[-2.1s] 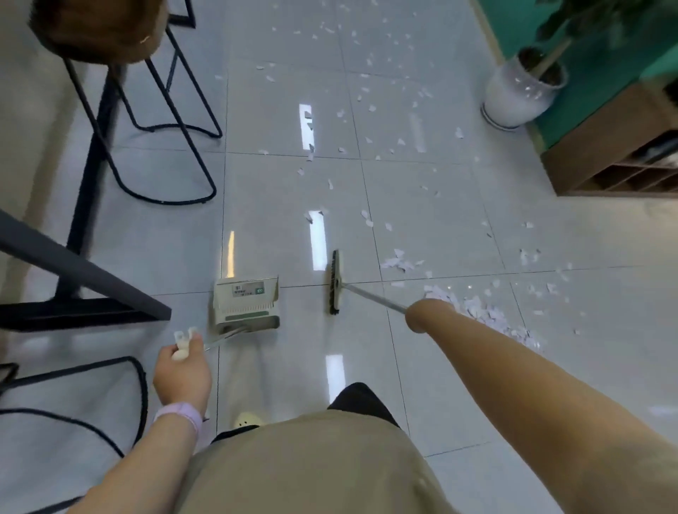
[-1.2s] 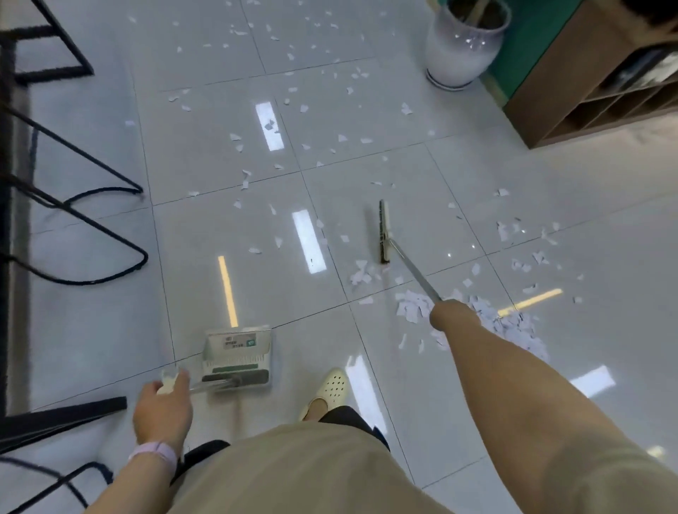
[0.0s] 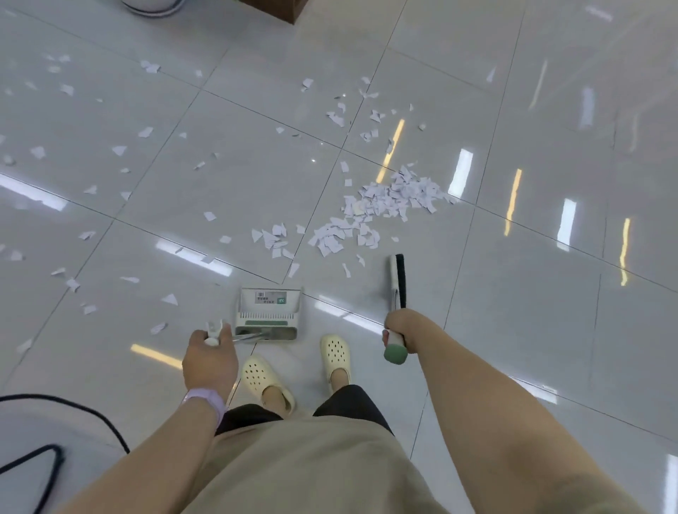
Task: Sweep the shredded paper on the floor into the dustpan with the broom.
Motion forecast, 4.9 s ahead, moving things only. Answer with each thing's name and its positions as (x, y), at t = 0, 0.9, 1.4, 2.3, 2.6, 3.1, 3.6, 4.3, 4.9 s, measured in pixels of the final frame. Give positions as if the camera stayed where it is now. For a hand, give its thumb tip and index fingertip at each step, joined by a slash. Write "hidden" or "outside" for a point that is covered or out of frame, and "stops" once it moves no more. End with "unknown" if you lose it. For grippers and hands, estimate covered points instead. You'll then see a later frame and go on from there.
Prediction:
broom with green-tipped handle: (396, 299) (319, 240) (491, 211) (342, 164) (296, 153) (431, 109) (539, 132) (431, 89) (480, 71)
long-handled white dustpan: (266, 320) (247, 308) (325, 230) (323, 198) (307, 195) (335, 166) (398, 138) (415, 124) (427, 119)
pile of shredded white paper: (376, 207) (376, 207) (376, 207) (328, 132) (209, 100) (181, 174) stops
left hand: (224, 323)/(218, 338) (229, 306)/(224, 318) (303, 229)/(296, 245) (294, 198)/(285, 213) (290, 198)/(281, 211) (328, 158)/(318, 170) (395, 137)/(384, 150) (403, 129)/(397, 143) (409, 117)/(402, 136)
right hand: (390, 329)/(386, 327) (333, 269)/(335, 272) (476, 234)/(479, 233) (340, 194)/(341, 187) (314, 178)/(316, 171) (439, 144)/(445, 135) (534, 158)/(535, 151) (439, 114)/(436, 113) (501, 97)/(504, 89)

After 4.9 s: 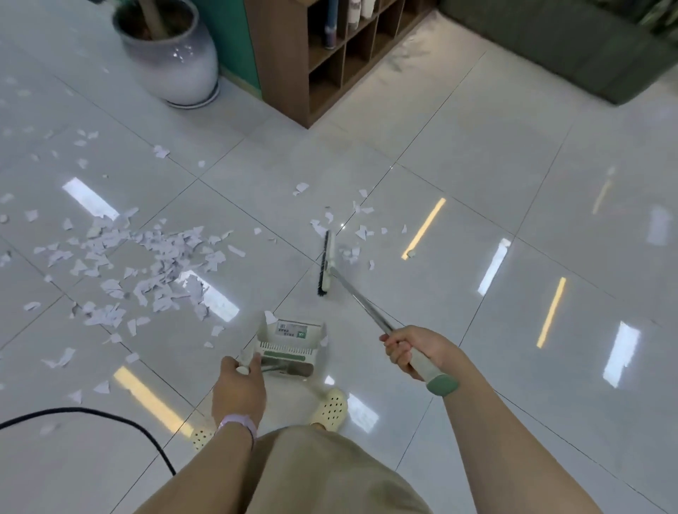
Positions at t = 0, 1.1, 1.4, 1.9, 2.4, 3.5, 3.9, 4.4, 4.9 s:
broom with green-tipped handle: (367, 305) (479, 246) (442, 225) (341, 177) (442, 156) (373, 152) (316, 119) (418, 69) (433, 71)
long-handled white dustpan: (288, 350) (316, 235) (316, 224) (325, 217) (352, 217) (320, 170) (316, 164) (350, 126) (375, 90)
left hand: (254, 352)/(246, 368) (294, 220)/(284, 235) (292, 225)/(287, 240) (290, 220)/(288, 237) (325, 219)/(325, 237) (302, 174)/(303, 187) (297, 174)/(300, 190) (347, 117)/(343, 133) (352, 99)/(354, 113)
right hand: (386, 346)/(389, 339) (465, 275)/(468, 268) (440, 253)/(439, 247) (355, 204)/(355, 199) (459, 184)/(464, 176) (383, 175)/(379, 173) (347, 138)/(344, 135) (431, 88)/(433, 80) (443, 91)/(436, 93)

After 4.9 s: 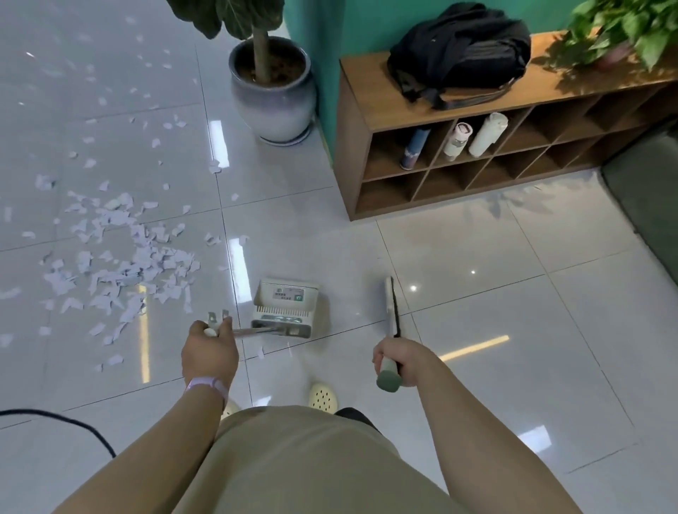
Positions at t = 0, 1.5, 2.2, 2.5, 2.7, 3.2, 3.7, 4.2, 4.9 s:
broom with green-tipped handle: (392, 329) (109, 338) (35, 256) (5, 359) (44, 443) (135, 352) (66, 319) outside outside
long-handled white dustpan: (284, 314) (57, 382) outside (23, 508) outside (195, 507) outside outside outside
pile of shredded white paper: (129, 260) (129, 260) (129, 260) (129, 260) (129, 260) (129, 260) (129, 260) (129, 260) (85, 233)
left hand: (224, 318)/(219, 334) outside/(4, 454) outside/(24, 504) outside outside outside outside outside outside
right hand: (379, 368)/(375, 359) (97, 360)/(84, 354) (78, 277)/(88, 267) (51, 347)/(71, 334) (84, 409)/(89, 396) (150, 309)/(156, 302) (107, 300)/(121, 288) outside outside

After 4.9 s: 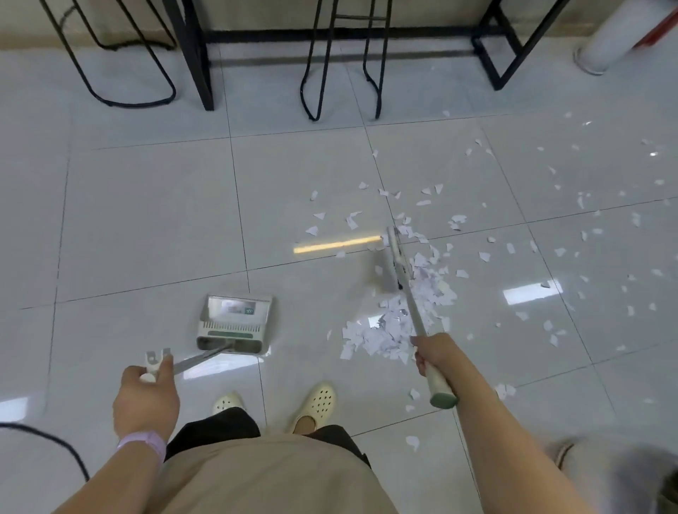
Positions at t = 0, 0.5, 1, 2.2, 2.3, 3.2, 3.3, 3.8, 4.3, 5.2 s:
broom with green-tipped handle: (413, 308) (246, 234) (234, 190) (431, 135) (407, 114) (353, 107) (378, 114) (480, 120) (436, 87) (383, 126)
long-handled white dustpan: (233, 329) (209, 252) (176, 218) (362, 121) (356, 117) (282, 91) (294, 90) (354, 86) (369, 62) (256, 94)
pile of shredded white paper: (400, 313) (404, 289) stops
left hand: (166, 356)/(153, 374) (145, 243)/(134, 257) (127, 220)/(111, 236) (299, 97)/(285, 115) (291, 93)/(278, 110) (239, 55)/(223, 66) (257, 54)/(241, 65) (322, 52)/(308, 68) (323, 35)/(313, 56) (224, 80)/(215, 95)
right hand: (413, 343)/(416, 353) (259, 255)/(256, 262) (239, 206)/(239, 211) (424, 153)/(420, 160) (404, 132)/(400, 139) (367, 124)/(366, 125) (392, 131)/(392, 130) (462, 142)/(464, 140) (439, 103)/(437, 108) (394, 136)/(392, 139)

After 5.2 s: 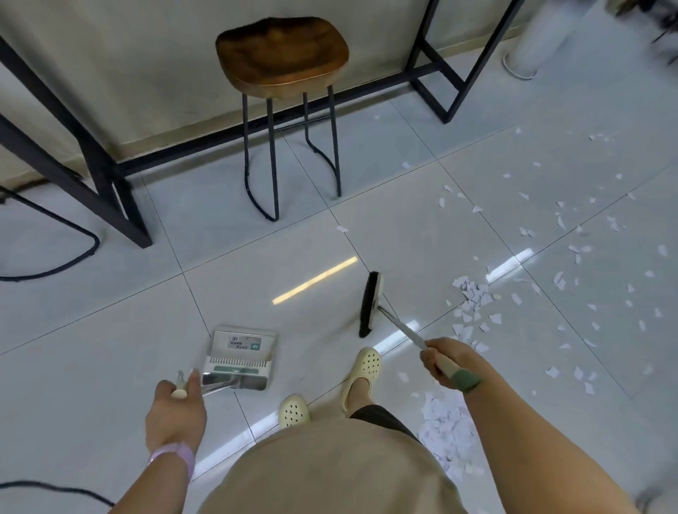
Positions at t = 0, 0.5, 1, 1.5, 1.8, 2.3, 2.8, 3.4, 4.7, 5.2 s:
broom with green-tipped handle: (406, 330) (346, 302) (327, 241) (445, 188) (524, 169) (484, 108) (443, 49) (427, 33) (469, 25) (440, 31)
long-handled white dustpan: (238, 362) (263, 340) (270, 272) (360, 188) (419, 157) (443, 104) (411, 49) (417, 29) (434, 22) (423, 23)
left hand: (191, 373)/(185, 400) (193, 342)/(191, 367) (230, 273)/(223, 297) (340, 192)/(335, 200) (388, 150)/(380, 158) (413, 94)/(405, 98) (395, 49)/(389, 50) (405, 27)/(400, 31) (413, 9)/(407, 11) (405, 12)/(397, 10)
right hand: (425, 346)/(424, 350) (366, 322)/(367, 325) (342, 256)/(345, 250) (462, 202)/(465, 199) (504, 191)/(501, 192) (485, 127)/(484, 130) (443, 68)/(444, 67) (429, 46)/(432, 41) (465, 40)/(469, 37) (441, 43)/(446, 38)

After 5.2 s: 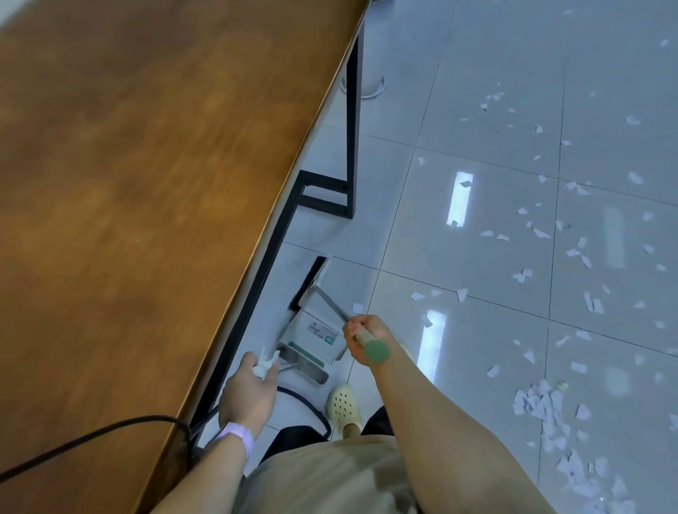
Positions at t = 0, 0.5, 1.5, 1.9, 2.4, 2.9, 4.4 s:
broom with green-tipped handle: (335, 308) (401, 298) (570, 325) (524, 273) (465, 231) (646, 225) outside
long-handled white dustpan: (310, 347) (322, 327) (429, 345) (481, 301) (426, 258) (475, 220) outside
left hand: (274, 361)/(261, 375) (285, 345)/(276, 354) (398, 359)/(389, 372) (425, 326)/(419, 342) (372, 268)/(367, 280) (446, 211)/(436, 216) outside
right hand: (349, 324)/(354, 320) (402, 328)/(409, 326) (561, 365)/(560, 363) (526, 308)/(523, 310) (481, 248)/(480, 246) (617, 254)/(612, 252) (631, 302)/(643, 296)

